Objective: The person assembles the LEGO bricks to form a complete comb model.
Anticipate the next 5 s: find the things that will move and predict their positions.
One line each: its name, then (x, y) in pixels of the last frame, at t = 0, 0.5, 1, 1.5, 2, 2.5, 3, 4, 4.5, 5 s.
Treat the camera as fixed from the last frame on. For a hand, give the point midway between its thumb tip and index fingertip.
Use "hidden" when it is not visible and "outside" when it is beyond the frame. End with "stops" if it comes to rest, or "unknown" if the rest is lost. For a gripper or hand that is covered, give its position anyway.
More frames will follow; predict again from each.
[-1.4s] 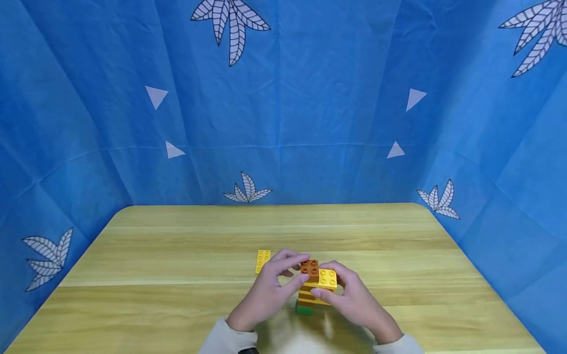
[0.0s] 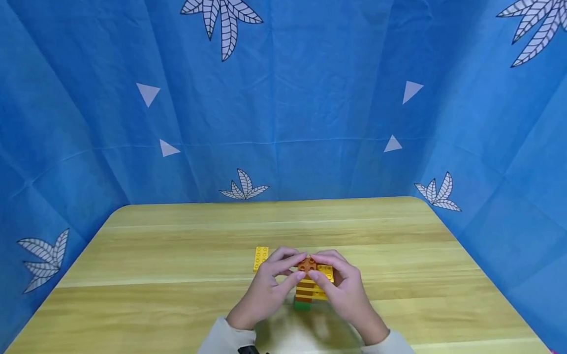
flat yellow 2x4 LEGO plate: (260, 259) (260, 259) (260, 259) (260, 259) (260, 259) (261, 259) (261, 259) (264, 258) (270, 240) (290, 238)
left hand: (309, 261) (308, 263) (309, 263) (293, 251) (267, 248) (262, 252) (265, 257) (262, 262) (268, 246) (283, 242)
right hand: (311, 263) (313, 264) (307, 281) stops

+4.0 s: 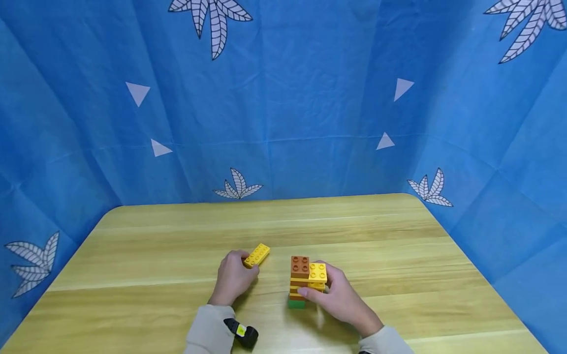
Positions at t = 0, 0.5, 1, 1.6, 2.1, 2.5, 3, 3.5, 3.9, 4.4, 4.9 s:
flat yellow 2x4 LEGO plate: (257, 256) (263, 238) (281, 235) (302, 246) (311, 257) (309, 258) (308, 261) (308, 261) (307, 265) stops
left hand: (257, 260) (262, 244) (277, 240) (296, 249) (303, 255) (302, 256) (300, 259) (300, 260) stops
right hand: (301, 278) (301, 278) (301, 276) (301, 276) (301, 275) (301, 275) (309, 265) (318, 255) stops

